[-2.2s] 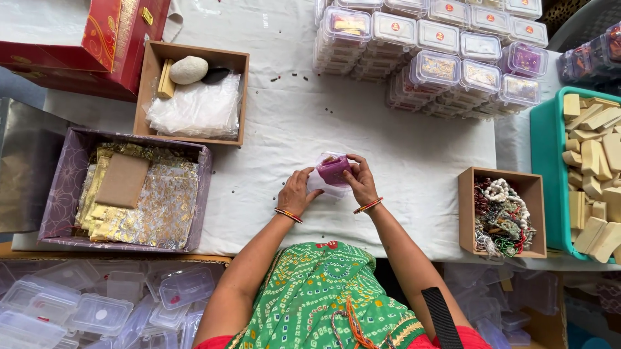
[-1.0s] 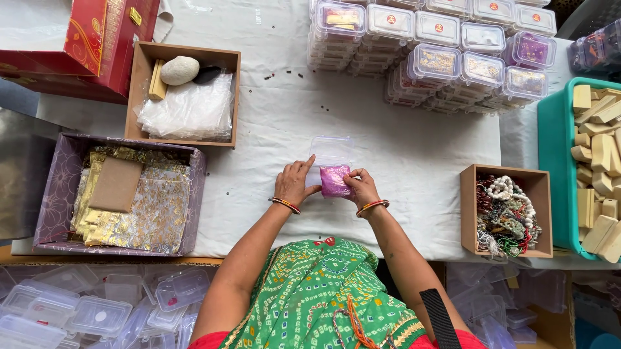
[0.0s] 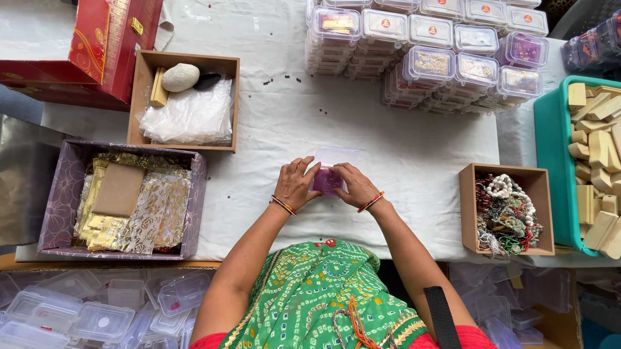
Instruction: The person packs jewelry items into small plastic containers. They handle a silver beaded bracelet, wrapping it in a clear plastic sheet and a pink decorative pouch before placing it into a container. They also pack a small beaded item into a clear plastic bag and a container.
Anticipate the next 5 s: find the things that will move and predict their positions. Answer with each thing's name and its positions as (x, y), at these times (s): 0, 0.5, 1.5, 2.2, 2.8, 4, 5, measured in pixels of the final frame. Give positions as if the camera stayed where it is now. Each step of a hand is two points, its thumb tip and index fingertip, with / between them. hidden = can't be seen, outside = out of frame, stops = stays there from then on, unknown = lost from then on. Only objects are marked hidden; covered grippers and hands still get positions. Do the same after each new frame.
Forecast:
left hand: (320, 197)/(319, 164) (316, 196)/(316, 172) (320, 176)/(322, 173) (319, 189)/(320, 174) (320, 185)/(321, 170) (321, 179)/(318, 165) (316, 174)/(318, 163)
right hand: (337, 185)/(331, 166) (336, 199)/(333, 180) (337, 191)/(335, 178) (332, 197)/(351, 157) (338, 192)/(339, 167) (338, 182)/(341, 160) (336, 175)/(342, 155)

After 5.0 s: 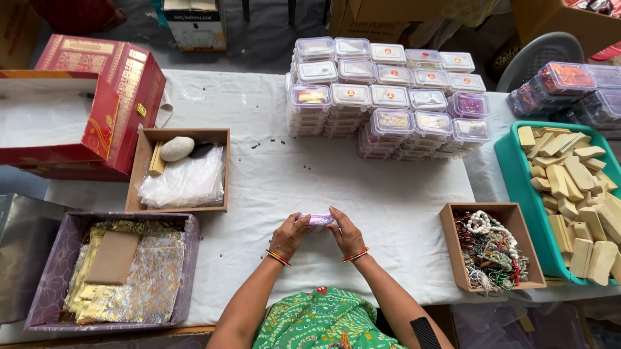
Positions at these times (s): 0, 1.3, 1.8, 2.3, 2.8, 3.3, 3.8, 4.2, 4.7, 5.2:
pink decorative pouch: (319, 221) (475, 130) (477, 121) (485, 123) stops
clear plastic container with hinged lid: (319, 221) (474, 131) (476, 122) (485, 124) stops
silver beaded bracelet: hidden hidden hidden hidden hidden hidden (498, 242) (552, 204) (379, 194) (347, 199)
left hand: (307, 226)/(308, 215) (301, 219)/(300, 214) (298, 218)/(297, 215) (302, 215)/(301, 211) (304, 217)/(303, 211) (301, 223)/(300, 216) (302, 225)/(300, 215) (306, 224)/(306, 214) (379, 207)/(375, 189) (351, 174)/(354, 170)
right hand: (326, 225)/(330, 206) (489, 137)/(488, 132) (483, 134)/(480, 129) (522, 208)/(521, 205) (490, 234)/(490, 229) (498, 214)/(505, 204) (510, 239)/(514, 236) (578, 200)/(580, 196) (392, 192)/(391, 186) (347, 199)/(349, 203)

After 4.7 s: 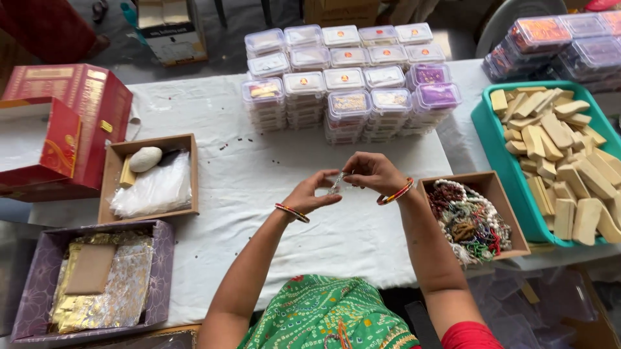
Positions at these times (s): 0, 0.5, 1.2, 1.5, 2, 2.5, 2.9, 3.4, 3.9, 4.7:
silver beaded bracelet: (337, 182) (309, 192) (310, 182) (298, 183) (294, 179) (288, 193) (285, 191) (288, 194) (283, 193) (315, 201)
left hand: (338, 195)/(336, 178) (305, 165)/(311, 161) (306, 171)/(313, 166) (295, 178)/(297, 171) (291, 179)/(295, 169) (292, 199)/(290, 194) (286, 193)/(287, 193) (286, 195)/(287, 196) (284, 195)/(283, 192) (231, 192)/(223, 177)
right hand: (347, 179)/(346, 172) (312, 191)/(314, 195) (318, 177)/(316, 185) (305, 190)/(301, 181) (301, 183)/(303, 183) (296, 192)/(295, 189) (287, 188)/(281, 169) (290, 192)/(288, 185) (307, 181)/(295, 192) (309, 198)/(307, 194)

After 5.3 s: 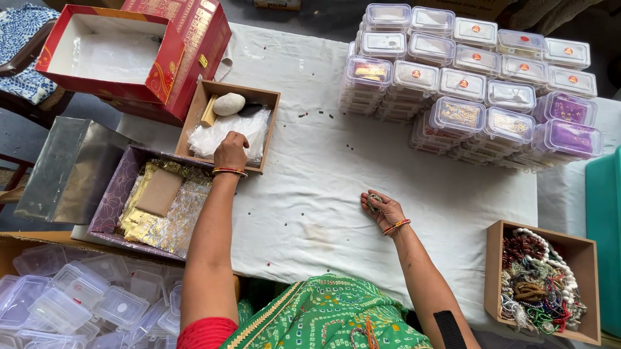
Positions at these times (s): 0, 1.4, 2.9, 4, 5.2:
silver beaded bracelet: (374, 202) (374, 200) (380, 201) (357, 197) (327, 183)
small clear plastic bag: hidden (328, 167) (359, 194) (354, 195) (361, 185)
left hand: (239, 146)/(245, 145) (313, 199)/(317, 201) (351, 204)/(349, 201) (351, 194)/(350, 196) (331, 179)/(333, 179)
right hand: (371, 198)/(368, 190) (372, 197)/(370, 188) (379, 196)/(379, 189) (377, 180)/(357, 191) (374, 193)/(378, 187)

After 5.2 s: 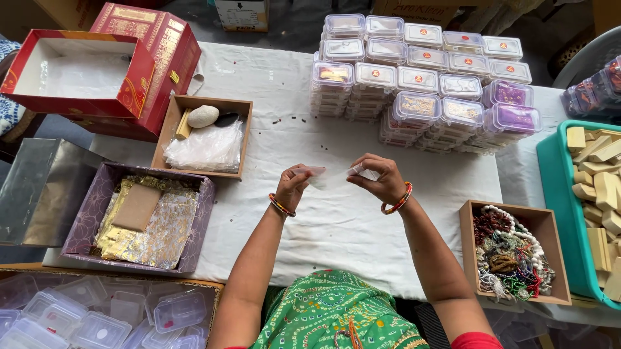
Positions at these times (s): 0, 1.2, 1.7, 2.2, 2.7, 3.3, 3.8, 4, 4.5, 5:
silver beaded bracelet: (305, 177) (318, 176) (314, 173) (318, 162) (321, 169) (337, 197) (331, 175) (333, 181) (335, 182) hidden
small clear plastic bag: (336, 175) (346, 154) (345, 168) (344, 157) (346, 160) (350, 173) (337, 165) (340, 167) (341, 169) (337, 174)
left hand: (308, 174)/(310, 174) (320, 163)/(326, 156) (316, 164)/(323, 159) (317, 169)/(319, 155) (322, 162)/(317, 165) (335, 193)/(334, 169) (338, 166)/(338, 160) (335, 166)/(339, 160) (336, 174)/(339, 161) (326, 176)/(337, 168)
right hand: (348, 180)/(352, 175) (373, 161)/(380, 132) (371, 162)/(368, 157) (371, 158)/(371, 158) (367, 162)/(368, 154) (367, 153)/(367, 154) (339, 178)/(340, 172) (338, 184)/(338, 179) (343, 183)/(341, 179) (344, 185)/(338, 175)

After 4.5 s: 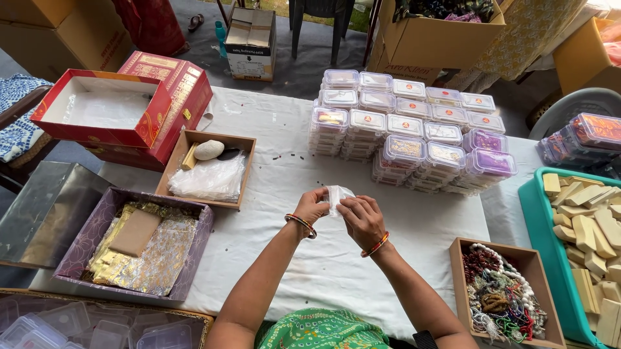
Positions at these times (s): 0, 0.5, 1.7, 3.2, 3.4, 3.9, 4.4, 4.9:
silver beaded bracelet: (333, 209) hidden (325, 240) (326, 233) (326, 234) stops
small clear plastic bag: (339, 198) (335, 203) (323, 234) (327, 229) (322, 236) (317, 238) (325, 236) (324, 233)
left hand: (334, 203)/(337, 191) (324, 204)/(335, 197) (321, 246)/(315, 220) (315, 236)/(324, 223) (320, 242)/(321, 225) (316, 249)/(313, 222) (316, 235)/(322, 226) (310, 236)/(307, 216)
right hand: (340, 210)/(338, 206) (342, 213)/(335, 202) (326, 234)/(333, 231) (335, 228)/(337, 216) (317, 240)/(320, 216) (323, 247)/(320, 227) (327, 243)/(323, 229) (335, 224)/(330, 222)

